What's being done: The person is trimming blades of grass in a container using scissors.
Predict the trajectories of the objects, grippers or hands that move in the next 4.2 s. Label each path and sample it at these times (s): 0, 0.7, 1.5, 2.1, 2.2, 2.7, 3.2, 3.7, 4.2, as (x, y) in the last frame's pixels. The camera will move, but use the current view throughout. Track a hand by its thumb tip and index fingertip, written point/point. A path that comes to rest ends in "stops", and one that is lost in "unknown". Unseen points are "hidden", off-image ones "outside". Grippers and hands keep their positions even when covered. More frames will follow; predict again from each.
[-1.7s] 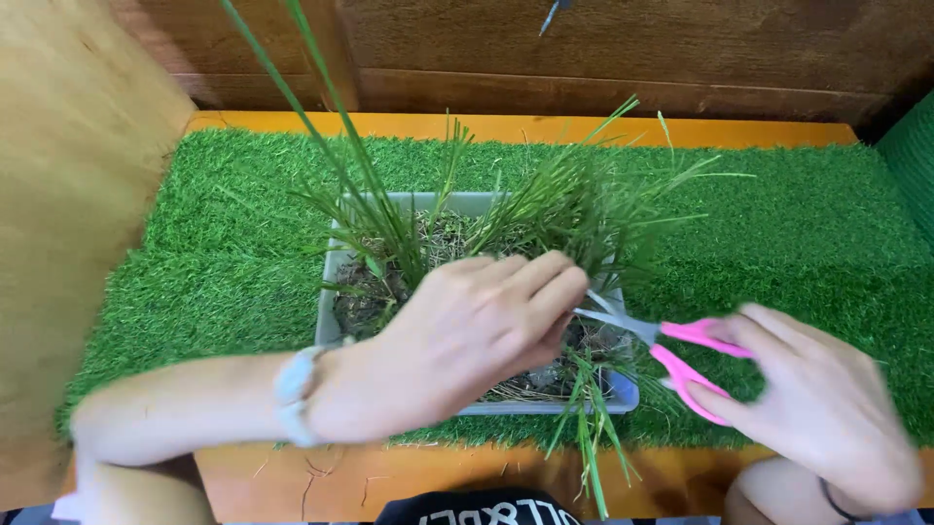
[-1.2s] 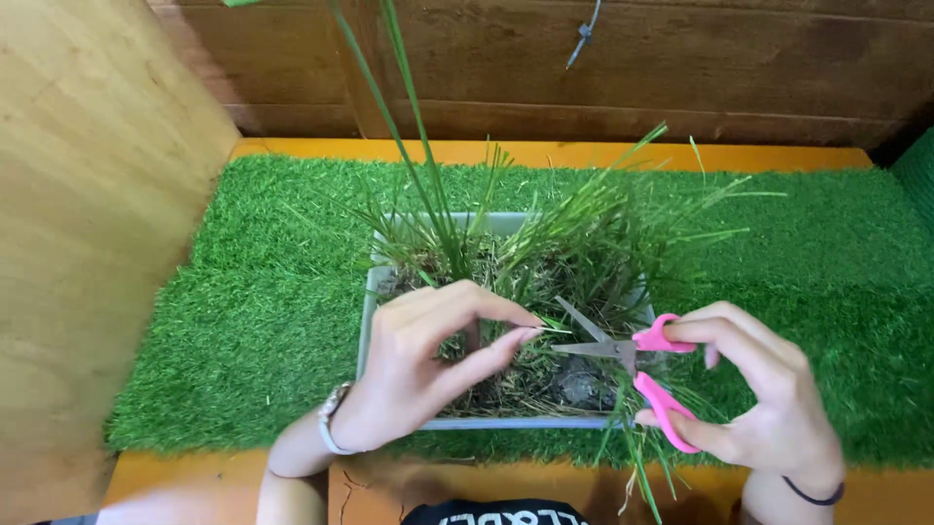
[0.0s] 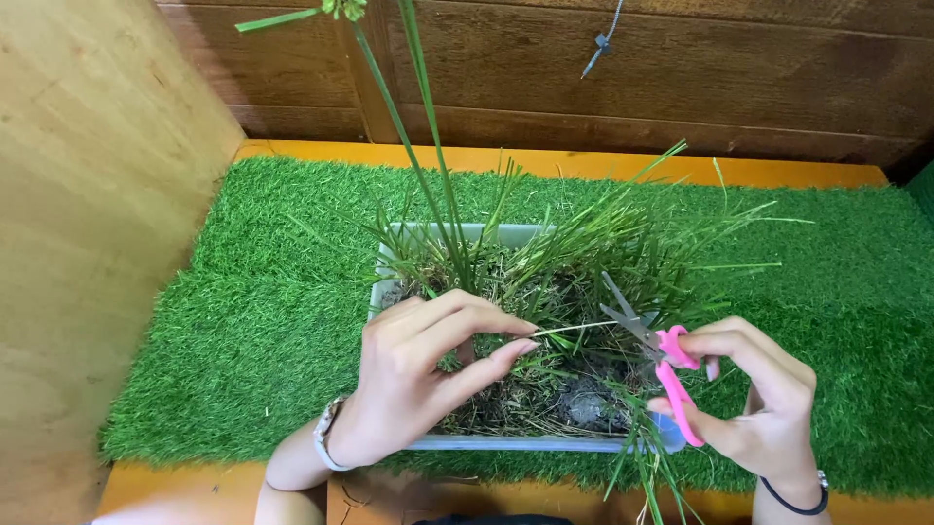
pink-handled scissors: (660, 356) (658, 359) (657, 371) (650, 376) (657, 368) (716, 376) (649, 371) (624, 374) (616, 394)
thin pale grass blade: (571, 328) (574, 325) (579, 333) (579, 348) (578, 342) (579, 342) (577, 348) (566, 357) (577, 370)
left hand: (521, 353)/(524, 334) (521, 342)/(528, 325) (519, 344)/(523, 328) (531, 357)/(538, 341) (527, 353)/(535, 337) (530, 355)/(535, 338) (536, 363)/(543, 348) (545, 372)/(550, 361) (548, 378)/(557, 368)
right hand: (646, 404)/(672, 349) (648, 406)/(670, 367) (648, 436)/(662, 366) (641, 441)/(654, 374) (649, 418)/(666, 388) (673, 400)/(695, 349) (636, 413)/(660, 369) (620, 415)/(638, 364) (603, 455)/(630, 378)

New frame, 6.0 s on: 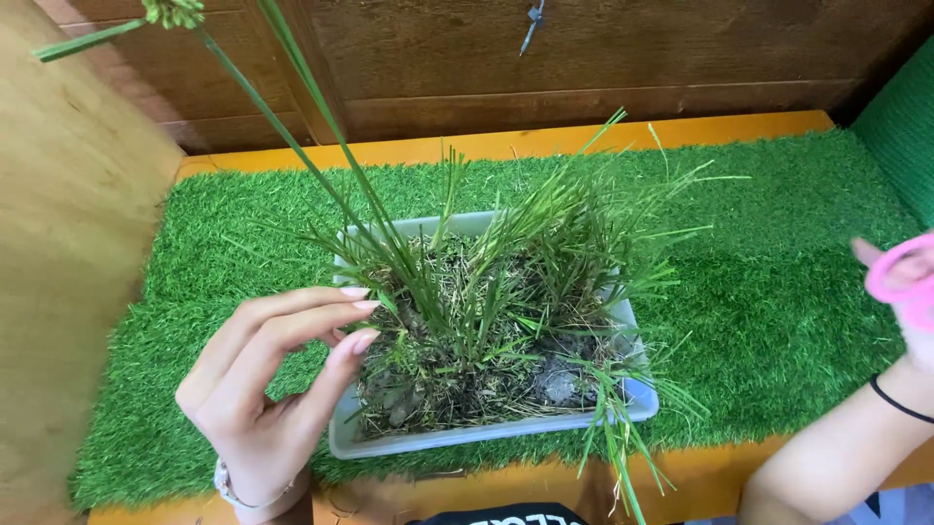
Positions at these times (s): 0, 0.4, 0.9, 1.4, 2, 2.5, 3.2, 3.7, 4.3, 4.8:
pink-handled scissors: (914, 283) (869, 307) (839, 291) (811, 276) (776, 277) (757, 277) (759, 279) (713, 291) (666, 321) (622, 349)
left hand: (376, 335)/(357, 311) (359, 332)/(342, 304) (389, 262)/(267, 168) (398, 249)/(328, 158) (371, 235)/(322, 157) (363, 235)/(331, 159) (299, 261)/(217, 181) (257, 261)/(190, 202) (309, 378)/(282, 322) (371, 386)/(356, 342)
right hand: (924, 225)/(862, 206) (825, 317)/(821, 286) unknown

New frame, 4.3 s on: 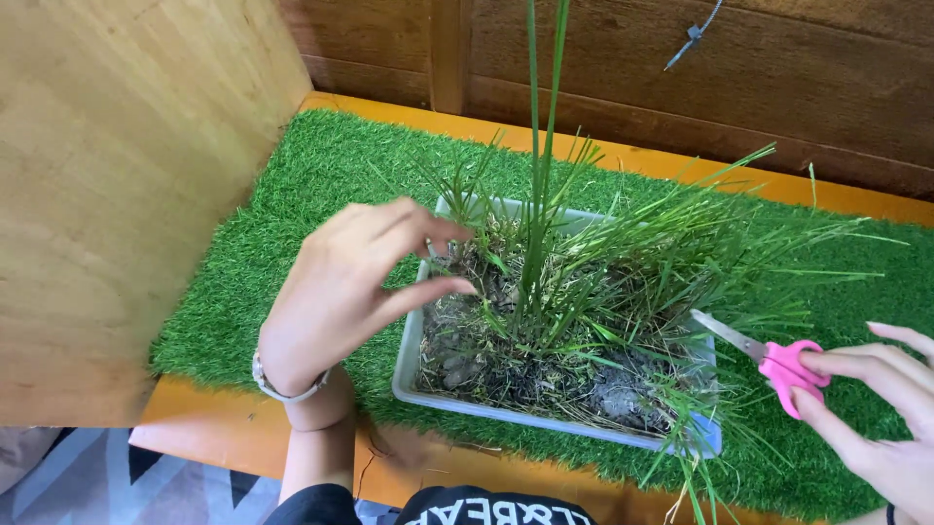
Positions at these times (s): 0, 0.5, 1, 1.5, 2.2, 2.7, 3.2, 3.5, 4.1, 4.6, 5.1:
pink-handled scissors: (772, 359) (723, 371) (640, 358) (624, 358) (582, 344) (579, 343) (582, 352) (583, 353) (581, 349) (582, 352) (591, 351)
left hand: (470, 292)/(458, 236) (503, 321)/(499, 278) (514, 295)/(522, 285) (506, 290)/(511, 281) (504, 297)/(506, 291) (515, 302)/(514, 290) (510, 304)/(510, 291) (515, 296)/(508, 290) (511, 302)/(510, 298) (521, 301)/(519, 296) (515, 306)/(519, 293)
right hand: (799, 407)/(808, 369) (764, 426)/(775, 373) (686, 409)/(697, 374) (667, 408)/(681, 383) (613, 390)/(634, 360) (606, 391)/(630, 356) (609, 398)/(633, 366) (612, 401)/(633, 364) (607, 397)/(635, 361) (606, 400)/(631, 369) (621, 399)/(645, 372)

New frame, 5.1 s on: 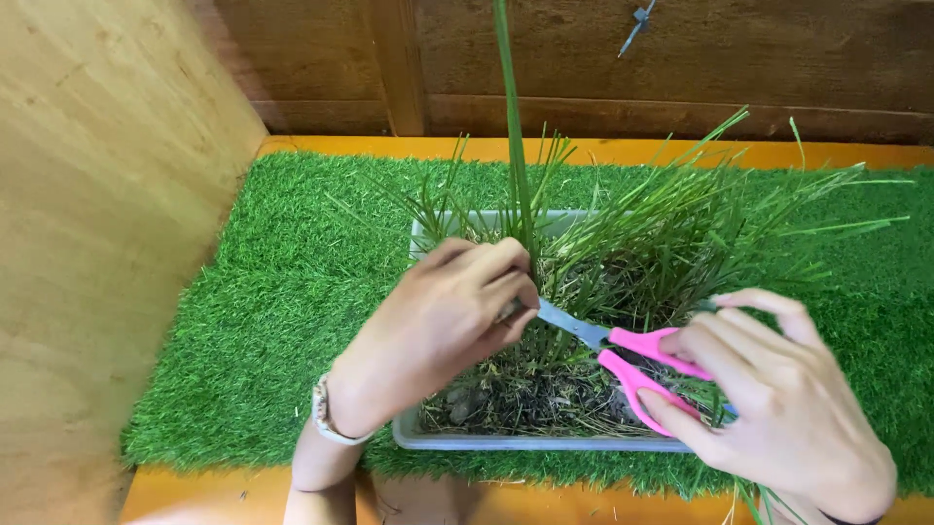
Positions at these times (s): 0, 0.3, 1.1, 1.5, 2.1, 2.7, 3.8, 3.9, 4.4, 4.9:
pink-handled scissors: (607, 346) (681, 348) (688, 377) (641, 384) (703, 396) (646, 409) (720, 422) (726, 424) (641, 444) (703, 408)
left hand: (520, 311)/(523, 297) (434, 295)/(415, 280) (404, 313)/(411, 275) (421, 319)/(422, 309) (433, 326)/(411, 289) (422, 319)/(383, 320) (482, 379)/(446, 350) (485, 379)/(457, 352) (490, 363)/(493, 373) (564, 375)/(545, 359)
right hand: (649, 390)/(668, 357) (723, 412)/(743, 366) (753, 416)/(746, 378) (707, 406)/(696, 380) (764, 441)/(757, 413) (707, 442)/(706, 416) (772, 498)/(779, 436) (783, 500)/(789, 438) (692, 482)/(710, 445) (750, 459)/(770, 426)

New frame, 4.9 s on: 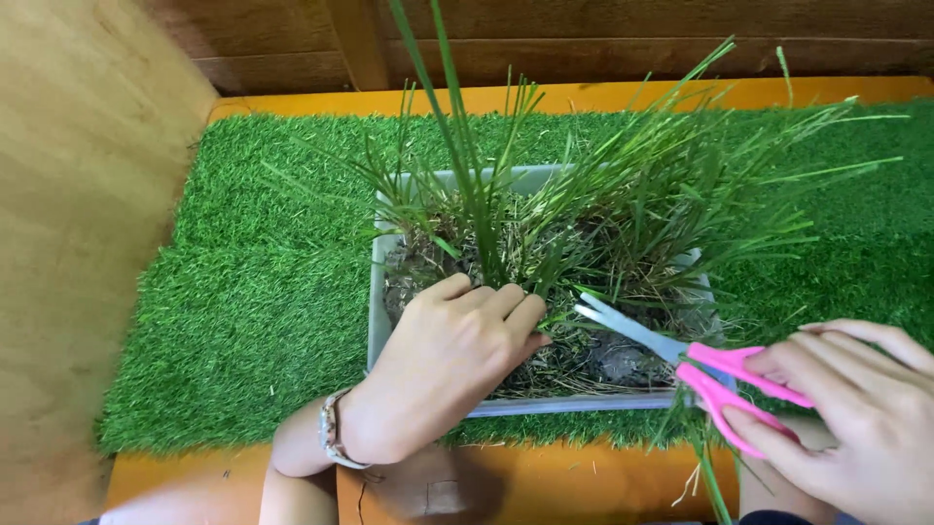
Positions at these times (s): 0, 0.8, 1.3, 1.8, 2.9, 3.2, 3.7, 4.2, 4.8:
pink-handled scissors: (686, 360) (715, 317) (710, 330) hidden (601, 132) (587, 142) (579, 150) (571, 152) (558, 156)
left hand: (538, 336)/(518, 320) (588, 288)/(623, 222) (387, 176)/(341, 104) (373, 86)/(360, 54) (528, 134)/(532, 135) (524, 135)/(523, 134) (539, 136)/(527, 143) (532, 126)/(512, 139) (519, 120)/(505, 126)
right hand: (733, 409)/(754, 375) (783, 352)/(793, 331) (785, 361)/(785, 324) unknown

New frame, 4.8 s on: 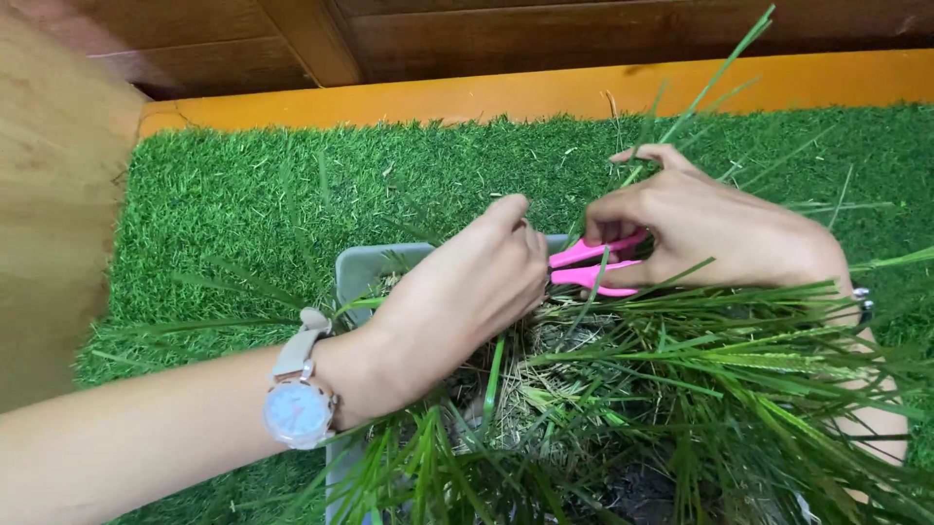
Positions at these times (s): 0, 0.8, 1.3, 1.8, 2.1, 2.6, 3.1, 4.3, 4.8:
pink-handled scissors: (559, 268) (555, 272) (560, 274) (567, 265) (600, 229) (826, 374) outside outside outside
dry-tipped grass blade: hidden hidden hidden hidden hidden (518, 407) hidden hidden outside
left hand: (490, 251)/(470, 255) (494, 249)/(475, 245) (492, 253)/(486, 241) (497, 254)/(491, 240) (502, 262)/(507, 238) (348, 337)/(358, 377) unknown
right hand: (604, 284)/(603, 257) (607, 285)/(596, 253) (625, 290)/(581, 233) (620, 276)/(592, 245) (658, 261)/(641, 195) unknown

